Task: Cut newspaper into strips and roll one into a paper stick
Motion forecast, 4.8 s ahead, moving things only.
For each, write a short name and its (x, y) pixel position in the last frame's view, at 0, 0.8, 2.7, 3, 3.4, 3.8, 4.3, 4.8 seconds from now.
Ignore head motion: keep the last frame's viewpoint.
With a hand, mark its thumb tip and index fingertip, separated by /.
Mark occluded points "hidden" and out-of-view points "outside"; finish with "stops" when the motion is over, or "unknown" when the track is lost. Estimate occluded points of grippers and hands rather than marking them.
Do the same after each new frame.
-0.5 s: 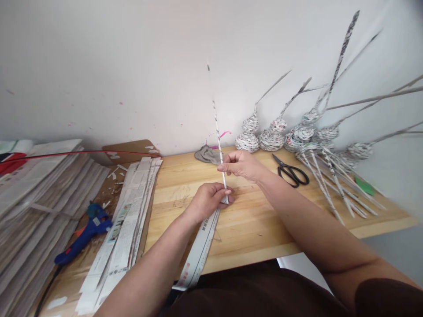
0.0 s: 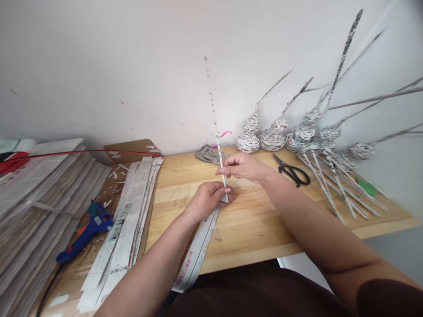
rolled newspaper stick: (218, 144) (219, 134) (214, 116) (210, 122) (210, 120) (217, 109) (218, 107) (215, 105)
right hand: (217, 172)/(221, 174) (218, 173)/(222, 173) (218, 162)/(220, 156) (216, 155)/(218, 161) (216, 169)/(209, 173) (216, 173)/(219, 177) (217, 169)/(223, 172) (216, 172)/(222, 174)

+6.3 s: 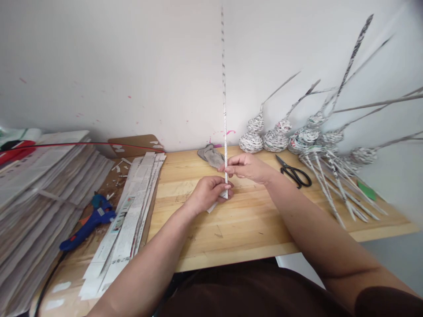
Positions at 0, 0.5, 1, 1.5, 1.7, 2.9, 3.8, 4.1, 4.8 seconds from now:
rolled newspaper stick: (225, 99) (231, 98) (231, 98) (237, 98) (237, 98) (288, 201) (251, 242) stops
left hand: (233, 185)/(233, 190) (233, 186)/(233, 190) (233, 187)/(233, 190) (232, 188)/(233, 188) (231, 188)/(232, 187) (188, 154)/(187, 157) (168, 153)/(178, 161) (165, 154)/(177, 162) (169, 154)/(180, 163)
right hand: (221, 171)/(224, 173) (223, 171)/(228, 170) (221, 173)/(227, 174) (223, 171)/(229, 170) (223, 172)/(228, 171) (204, 173)/(199, 182) (204, 189)/(204, 200) (198, 188)/(197, 202) (195, 182)/(196, 195)

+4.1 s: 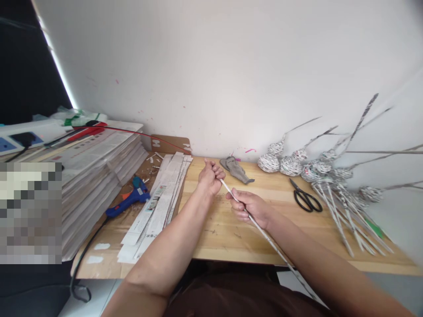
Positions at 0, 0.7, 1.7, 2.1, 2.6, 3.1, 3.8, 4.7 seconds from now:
right hand: (231, 188)/(225, 201) (229, 182)/(225, 195) (227, 183)/(224, 195) (228, 185)/(223, 198) (225, 190)/(225, 200) (230, 189)/(224, 203) (235, 197)/(233, 212) (226, 194)/(226, 203)

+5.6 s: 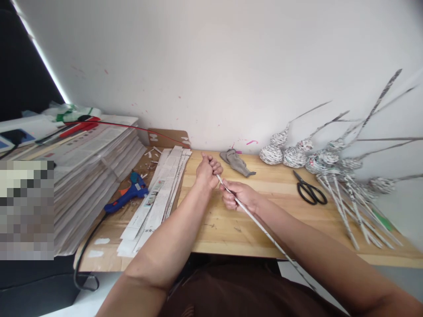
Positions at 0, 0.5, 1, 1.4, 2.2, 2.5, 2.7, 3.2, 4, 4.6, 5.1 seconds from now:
rolled newspaper stick: (270, 237) (264, 236) (263, 234) (262, 235) (262, 234) (262, 233) (266, 233) (261, 234) (269, 230) (270, 230) (272, 231)
left hand: (203, 150)/(211, 159) (204, 151)/(211, 159) (205, 152)/(211, 159) (202, 152)/(208, 159) (202, 152)/(209, 159) (202, 153)/(210, 159) (202, 153)/(210, 160) (204, 152)/(211, 160) (211, 152)/(218, 160) (217, 151)/(222, 160) (224, 154)/(227, 161)
right hand: (222, 177)/(222, 190) (217, 180)/(223, 189) (221, 175)/(223, 190) (231, 193)/(236, 208) (222, 185)/(225, 195) (220, 180)/(223, 191) (221, 176)/(222, 190) (219, 179)/(223, 190) (224, 173)/(228, 184) (225, 173)/(228, 184) (228, 173)/(231, 182)

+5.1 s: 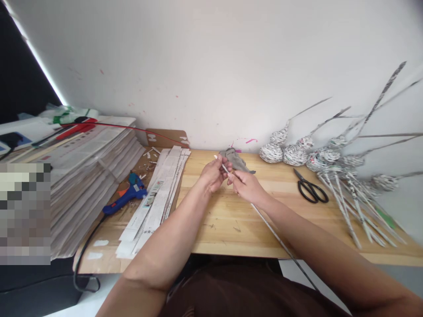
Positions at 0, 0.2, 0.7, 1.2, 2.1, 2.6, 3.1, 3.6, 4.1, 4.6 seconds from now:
rolled newspaper stick: (272, 231) (273, 229) (272, 227) (285, 235) (254, 263) (229, 267) (214, 268) (184, 283) (176, 278) (180, 287)
blue hot glue gun: (130, 193) (130, 193) (130, 193) (130, 193) (130, 193) (130, 193) (130, 193) (130, 193) (125, 188) (142, 152)
left hand: (222, 153)/(226, 160) (224, 154)/(227, 161) (234, 164)/(237, 160) (238, 169)/(237, 164) (203, 203)/(200, 194) (181, 212)/(177, 205) (168, 216)/(164, 213) (129, 251)/(131, 241) (117, 253)/(119, 247) (121, 257)/(124, 248)
right hand: (226, 173)/(230, 182) (229, 169)/(230, 183) (235, 172)/(236, 183) (243, 178)/(247, 192) (206, 216)/(209, 225) (174, 213)/(179, 210) (164, 214)/(165, 218) (112, 212)/(112, 206) (102, 194)/(114, 201) (120, 183)/(146, 172)

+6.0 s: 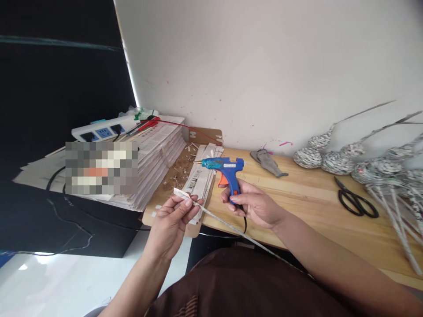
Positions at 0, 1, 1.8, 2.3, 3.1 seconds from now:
rolled newspaper stick: (246, 236) (237, 234) (234, 233) stops
blue hot glue gun: (227, 169) (234, 192) (234, 191) (234, 190) (236, 178)
left hand: (192, 201)/(185, 201) (194, 193)/(189, 192) (195, 194)/(189, 193) stops
right hand: (230, 198)/(224, 187) (231, 212)/(228, 213) (231, 210)/(225, 201) (230, 209)/(224, 199) (232, 195)/(230, 194)

